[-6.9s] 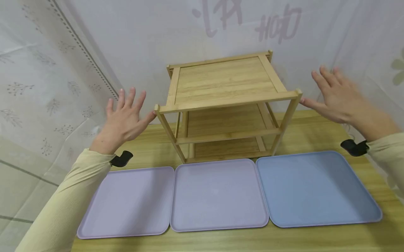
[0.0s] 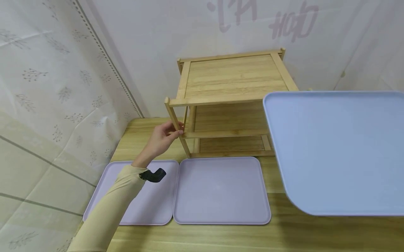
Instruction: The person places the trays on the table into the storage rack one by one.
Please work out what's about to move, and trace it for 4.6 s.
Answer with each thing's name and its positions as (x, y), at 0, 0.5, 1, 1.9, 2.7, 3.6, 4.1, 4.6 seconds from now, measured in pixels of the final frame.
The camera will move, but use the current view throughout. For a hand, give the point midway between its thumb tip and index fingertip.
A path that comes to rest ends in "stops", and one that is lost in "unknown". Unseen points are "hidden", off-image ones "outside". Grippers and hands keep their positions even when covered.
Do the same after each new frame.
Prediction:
blue plastic tray: hidden hidden (284, 84) (244, 81) (242, 77) (240, 70) stops

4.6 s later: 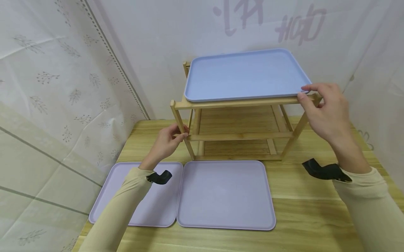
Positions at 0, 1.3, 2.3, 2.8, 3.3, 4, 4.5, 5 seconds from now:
right hand: (298, 91) (290, 150) (265, 197) (265, 198) (266, 201) (268, 197) (268, 204) (270, 204)

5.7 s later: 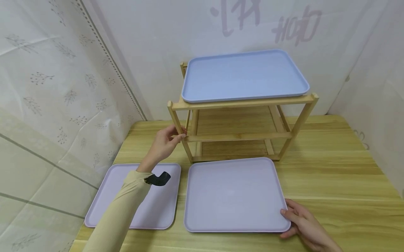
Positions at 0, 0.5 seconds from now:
right hand: (275, 208) (283, 210)

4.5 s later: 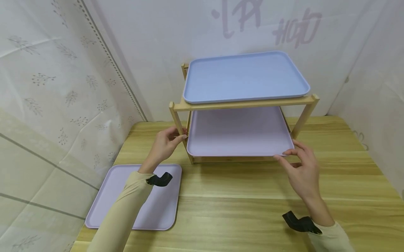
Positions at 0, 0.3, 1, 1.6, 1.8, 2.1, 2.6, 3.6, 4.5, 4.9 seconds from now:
lilac plastic tray: (239, 129) (237, 124) (237, 119) stops
left hand: (181, 134) (182, 133) (181, 133) (181, 133) (181, 133) (181, 133) (181, 134) (181, 133) (113, 182) (99, 193)
right hand: (277, 159) (274, 151) (271, 139) (270, 134) (271, 133) (271, 132) (280, 132) (288, 132) stops

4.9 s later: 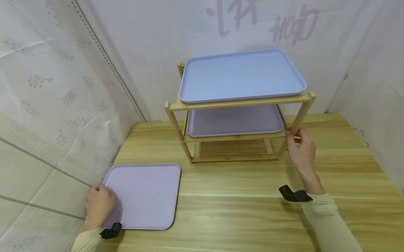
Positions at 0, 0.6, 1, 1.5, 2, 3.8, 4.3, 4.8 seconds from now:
lilac plastic tray: (136, 196) (136, 196) (139, 197) (144, 193) (148, 191) hidden (205, 189) (225, 191)
left hand: (99, 193) (90, 200) (90, 202) (91, 194) (95, 190) unknown

